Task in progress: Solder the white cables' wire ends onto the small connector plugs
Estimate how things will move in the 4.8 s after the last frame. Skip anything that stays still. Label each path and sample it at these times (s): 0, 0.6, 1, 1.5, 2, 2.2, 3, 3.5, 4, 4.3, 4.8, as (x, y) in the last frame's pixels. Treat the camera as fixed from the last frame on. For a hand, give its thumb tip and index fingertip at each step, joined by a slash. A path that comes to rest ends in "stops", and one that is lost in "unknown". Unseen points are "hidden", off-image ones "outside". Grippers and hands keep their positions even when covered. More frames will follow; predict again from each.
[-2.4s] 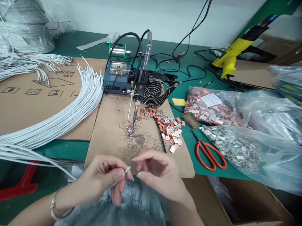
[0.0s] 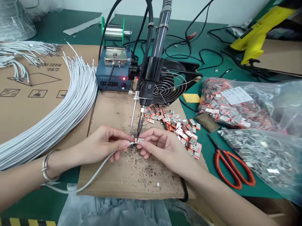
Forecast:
white cable: (81, 189) (82, 186) (84, 184) (86, 184) (83, 186) (82, 185) (82, 185) (82, 185) (83, 185) (82, 185) (82, 187)
left hand: (132, 144)/(134, 146) (132, 142)/(130, 147) (132, 142)/(131, 147) (131, 142)/(127, 149) (132, 144)/(134, 145) (132, 142)/(133, 144) stops

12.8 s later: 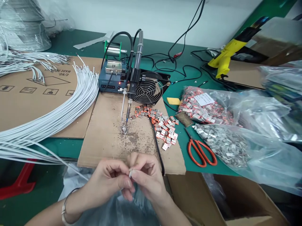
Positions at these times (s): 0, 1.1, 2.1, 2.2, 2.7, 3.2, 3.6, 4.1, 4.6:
white cable: (78, 173) (60, 172) (61, 183) (61, 183) (69, 176) (85, 183) (70, 187) (83, 166) (85, 163)
small orange and silver USB plug: hidden hidden hidden hidden hidden hidden (145, 127) (129, 125) (129, 125)
left hand: (134, 179)/(130, 186) (131, 171)/(131, 176) (124, 171)/(118, 175) (125, 170)/(119, 176) (126, 170)/(121, 176) (111, 157)/(109, 162) (120, 130)/(119, 131) (125, 128)/(125, 130) (125, 127)/(123, 129)
right hand: (133, 172)/(136, 177) (132, 168)/(129, 174) (124, 165)/(126, 163) (122, 165)/(124, 164) (135, 164)/(132, 160) (158, 125)/(157, 125) (144, 126)/(143, 128) (127, 124)/(130, 126) (127, 124)/(130, 126)

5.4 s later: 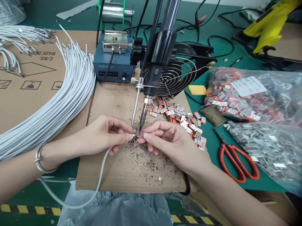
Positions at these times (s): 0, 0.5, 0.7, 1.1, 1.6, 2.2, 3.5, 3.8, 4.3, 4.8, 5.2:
white cable: (79, 207) (80, 207) (79, 206) (82, 206) (78, 210) (79, 208) (79, 213) (78, 208) (79, 203) (80, 202) (82, 200)
right hand: (141, 134)/(143, 134) (143, 136)/(145, 135) (143, 135)/(145, 134) (142, 135)/(144, 135) (141, 135)/(143, 134) (142, 136)/(143, 135) (138, 138)/(141, 137) (137, 140)/(142, 138) (141, 137)/(142, 137) stops

